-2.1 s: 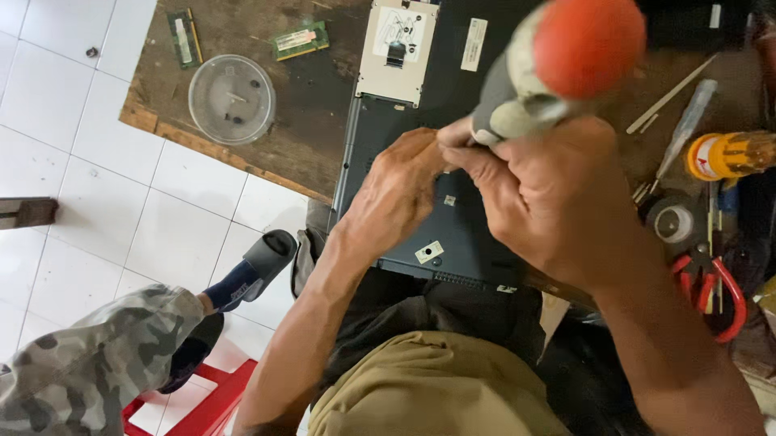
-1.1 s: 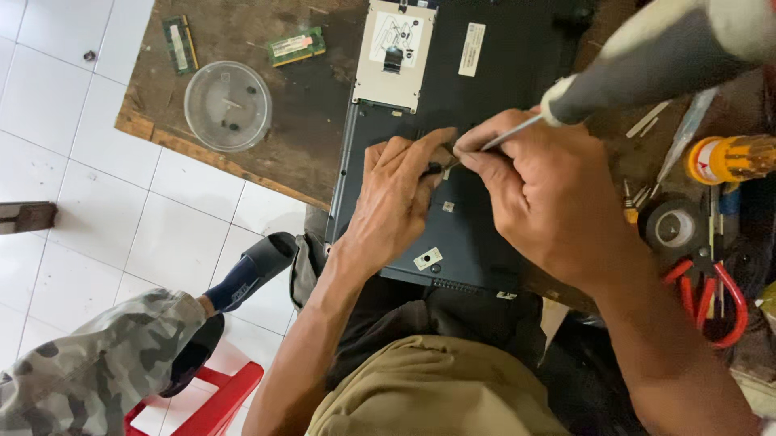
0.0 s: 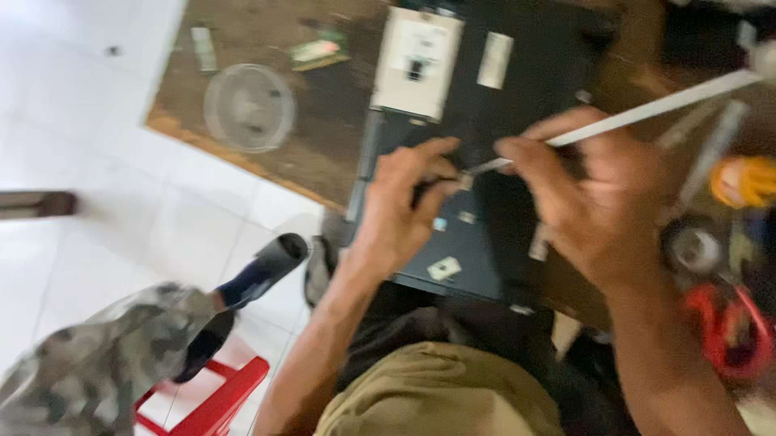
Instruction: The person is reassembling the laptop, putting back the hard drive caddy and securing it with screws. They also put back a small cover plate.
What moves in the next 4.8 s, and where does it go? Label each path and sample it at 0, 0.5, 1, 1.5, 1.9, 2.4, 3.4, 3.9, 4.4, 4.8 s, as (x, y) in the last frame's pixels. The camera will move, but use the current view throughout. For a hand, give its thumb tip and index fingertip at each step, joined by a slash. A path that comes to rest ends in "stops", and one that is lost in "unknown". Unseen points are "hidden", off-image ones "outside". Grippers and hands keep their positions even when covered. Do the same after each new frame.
long screwdriver with grey handle and red cap: (661, 107) (553, 127) (533, 138) (564, 153) (561, 155) (557, 159) outside (705, 398) (607, 342) (600, 294)
black laptop: (475, 139) (475, 139) (475, 139) (475, 139) (475, 139) (475, 139) (474, 153) (474, 153) (461, 153) (466, 155)
left hand: (451, 187)/(456, 162) (401, 187)/(411, 163) (369, 193)/(376, 174) (247, 133)/(240, 87) (247, 119)/(231, 88) (231, 164)/(210, 140) (372, 279)/(338, 228) (364, 275)/(335, 224) (357, 255)/(353, 236) (356, 254)/(359, 238)
right hand: (514, 146)/(525, 150) (498, 133)/(505, 146) (502, 138)/(505, 146) (539, 151)/(539, 161) (533, 151)/(534, 160) (536, 157)/(536, 163) (763, 326)/(747, 299) (641, 315)/(637, 294) (591, 280)/(592, 244) (586, 243)/(586, 209)

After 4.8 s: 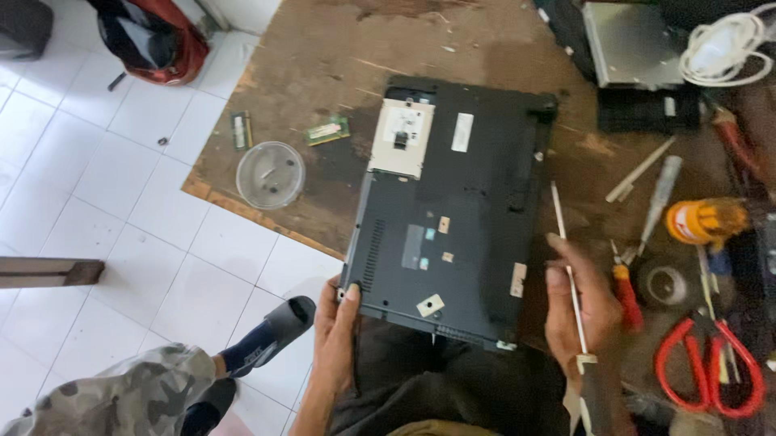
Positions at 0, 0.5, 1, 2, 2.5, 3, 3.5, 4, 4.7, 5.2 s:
long screwdriver with grey handle and red cap: (580, 325) (581, 293) (582, 287) (605, 277) (618, 271) (509, 119) (516, 112) (502, 116) (485, 109) (437, 96)
left hand: (354, 296)/(358, 283) (383, 227)/(360, 179) (404, 200)/(420, 155) (421, 191)/(435, 162) (386, 191)/(362, 147) (381, 197)/(344, 151) (380, 195)/(347, 148) (378, 193)/(345, 147) (373, 195)/(342, 151) (411, 198)/(398, 145)
right hand: (559, 276)/(556, 246) (566, 259)/(566, 230) (567, 258)/(570, 230) (554, 237)/(552, 214) (589, 226)/(585, 199) (430, 147)/(428, 152) (436, 147)/(439, 153) (430, 152)/(434, 157) (416, 148)/(412, 136) (402, 148)/(407, 154)

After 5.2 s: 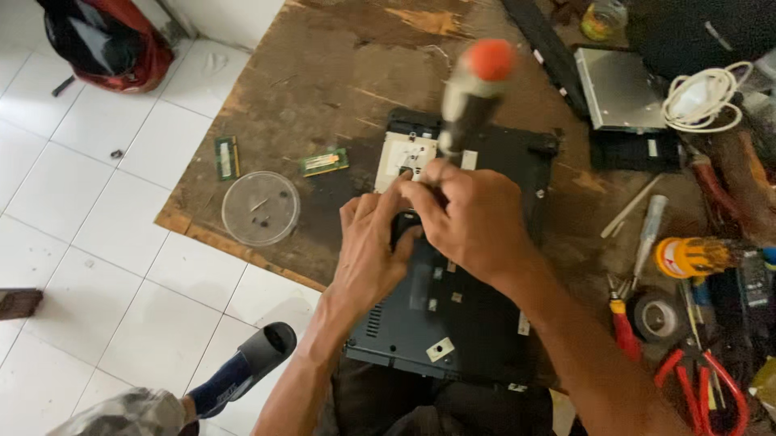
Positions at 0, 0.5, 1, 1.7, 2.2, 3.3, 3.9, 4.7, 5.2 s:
long screwdriver with grey handle and red cap: (451, 139) (449, 150) (425, 126) (472, 130) (468, 128) (541, 139) (558, 137) (555, 159) (529, 155)
left hand: (415, 234)/(404, 181) (414, 234)/(419, 201) (409, 241)/(410, 184) (407, 243)/(396, 176) (402, 235)/(395, 170) (409, 233)/(396, 174) (417, 225)/(407, 184) (424, 231)/(413, 190) (426, 227)/(418, 188)
right hand: (415, 189)/(418, 194) (415, 196)/(417, 190) (419, 199)/(421, 182) (432, 200)/(427, 181) (430, 191)/(421, 178) (454, 183)/(448, 176) (463, 188)/(457, 182) (464, 206)/(460, 206) (451, 196)/(460, 199)

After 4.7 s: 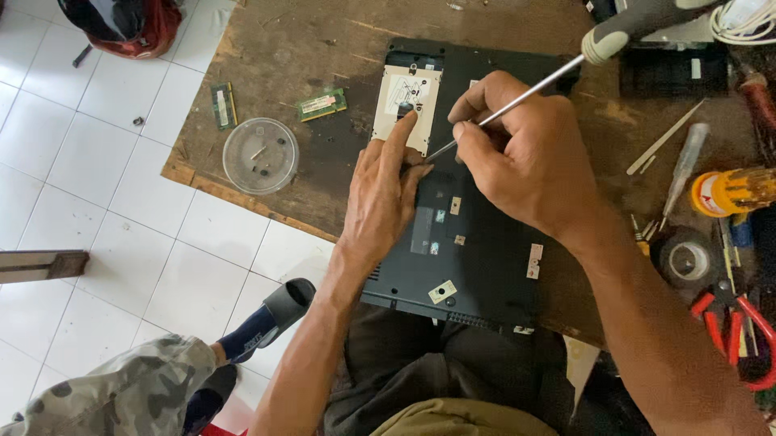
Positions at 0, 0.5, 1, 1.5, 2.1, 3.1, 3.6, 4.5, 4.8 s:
long screwdriver with grey handle and red cap: (570, 65) (522, 70) (485, 93) (516, 87) (590, 121) (544, 119) (517, 117) (519, 138) (526, 153)
left hand: (428, 171)/(413, 124) (431, 167)/(420, 122) (426, 163)/(420, 121) (425, 176)/(423, 118) (450, 225)/(456, 152) (457, 230)/(451, 149) (467, 212)/(472, 191) (464, 200)/(454, 215) (469, 202)/(466, 219)
right hand: (464, 132)/(459, 132) (451, 123)/(462, 127) (462, 125)/(456, 122) (465, 133)/(464, 126) (491, 189)/(496, 180) (481, 192)/(484, 182) (466, 186)/(483, 183) (453, 166)/(481, 178) (471, 176)/(480, 189)

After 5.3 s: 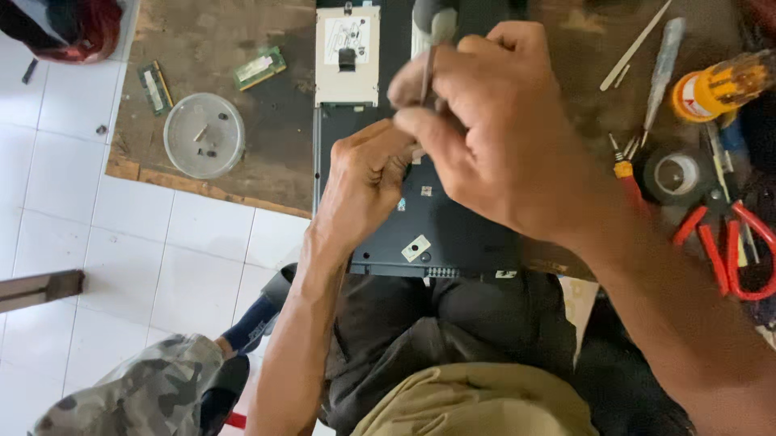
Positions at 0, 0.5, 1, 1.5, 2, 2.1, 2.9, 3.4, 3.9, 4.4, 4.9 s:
long screwdriver with grey handle and red cap: (432, 46) (453, 37) (439, 52) (445, 62) (602, 49) (581, 57) (576, 72) stops
black laptop: (418, 131) (418, 131) (418, 131) (418, 131) (418, 131) (418, 131) (365, 94) (357, 121) (351, 129) (395, 194) (450, 228)
left hand: (397, 155)/(397, 173) (416, 135)/(416, 162) (420, 136)/(415, 164) (417, 141)/(429, 153) (334, 229)/(314, 195) (308, 252)/(287, 227) (306, 245)/(277, 204) (98, 100)/(159, 123) (95, 102)/(165, 122) (252, 267)/(268, 245) (437, 344)/(431, 348)
right hand: (393, 115)/(402, 113) (411, 111)/(410, 93) (407, 106)/(401, 107) (411, 105)/(413, 118) (593, 81)/(606, 50) (577, 112)/(587, 85) outside (512, 176)/(530, 137) (502, 181)/(527, 140) (560, 139)/(574, 104) (399, 68)/(409, 48)

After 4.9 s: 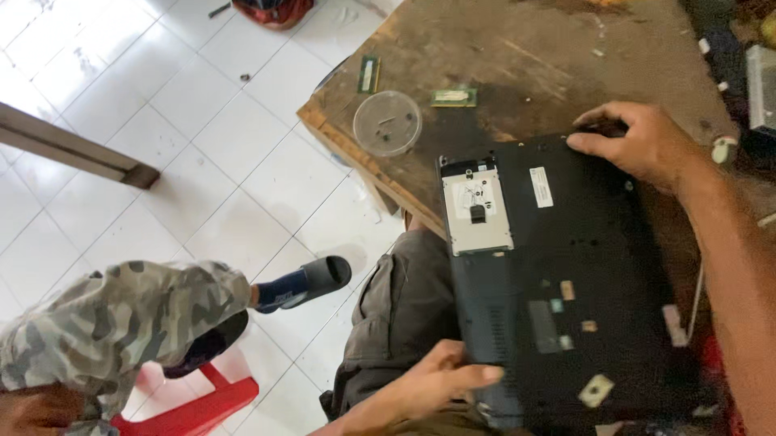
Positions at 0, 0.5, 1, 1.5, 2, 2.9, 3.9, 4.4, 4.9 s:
black laptop: (560, 276) (578, 254) (565, 244) (580, 228) (590, 205) stops
green RAM module: (455, 98) (455, 98) (455, 98) (455, 98) (455, 98) (449, 199) (576, 266) (604, 204) (633, 185)
left hand: (496, 368)/(480, 373) (604, 380)/(598, 421) (517, 345)/(525, 345) (442, 223)/(436, 203) (431, 133)/(448, 105) (449, 198)/(426, 207) (499, 274)/(503, 243) (505, 287)/(524, 243) (494, 282)/(518, 248)
right hand: (570, 143)/(577, 134) (512, 138)/(515, 125) (590, 234)/(622, 187) (676, 305)/(729, 286) (677, 261)/(718, 239) (629, 249)/(659, 226) (573, 287)/(575, 268) (608, 218)/(621, 216) (643, 205)/(646, 194)

